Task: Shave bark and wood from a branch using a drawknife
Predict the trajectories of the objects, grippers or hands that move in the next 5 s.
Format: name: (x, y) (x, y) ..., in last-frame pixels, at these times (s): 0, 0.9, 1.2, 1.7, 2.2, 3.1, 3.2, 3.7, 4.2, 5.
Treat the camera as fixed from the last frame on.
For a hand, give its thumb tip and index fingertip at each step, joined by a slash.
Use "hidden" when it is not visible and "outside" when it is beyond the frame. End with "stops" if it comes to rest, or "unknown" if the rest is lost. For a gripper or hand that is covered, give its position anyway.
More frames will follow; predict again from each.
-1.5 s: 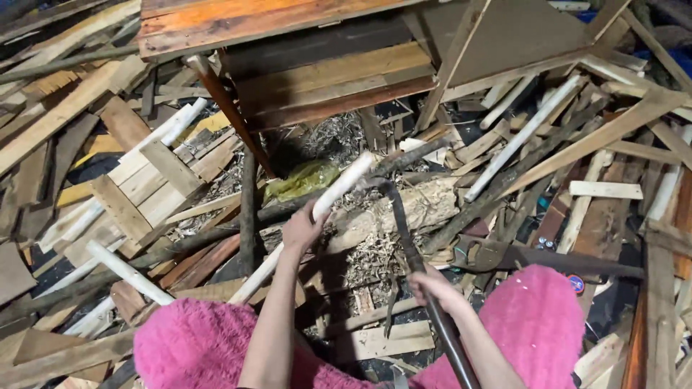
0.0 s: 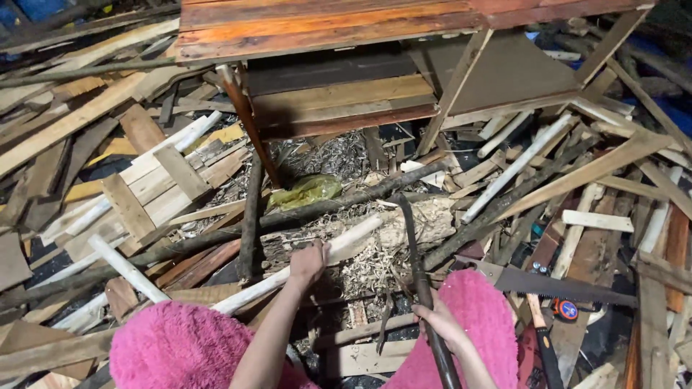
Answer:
pale peeled wooden branch: (296, 268) (290, 272) (275, 274) (282, 274) (278, 276) (284, 265) (282, 278) (285, 267) (282, 273) (288, 275)
long-handled dark hooked machete: (424, 292) (410, 293) (400, 298) (399, 291) (393, 296) (397, 290) (397, 294) stops
left hand: (332, 248)/(315, 249) (313, 268)/(303, 265) (311, 268)/(300, 264) (308, 269)/(303, 265) (312, 262)/(303, 252) (312, 261)/(303, 257) (314, 264)/(304, 259) (315, 263)/(306, 260) (313, 266)/(305, 261) (310, 267)/(307, 263)
right hand: (415, 308)/(420, 286) (409, 311)/(418, 263) (403, 318)/(405, 304) (403, 311)/(403, 286) (397, 318)/(398, 301) (398, 317)/(402, 302) (401, 314)/(403, 299) (398, 317)/(401, 305) (397, 312)/(402, 291) (393, 317)/(394, 303)

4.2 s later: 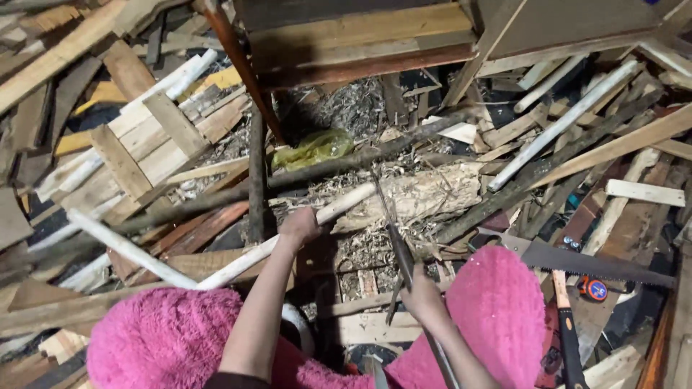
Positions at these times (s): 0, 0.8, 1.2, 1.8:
long-handled dark hooked machete: (407, 267) (404, 269) (408, 274) (433, 242)
right hand: (407, 290)/(414, 267) (403, 294)/(404, 279) (411, 288)/(424, 256) (423, 280)/(426, 250)

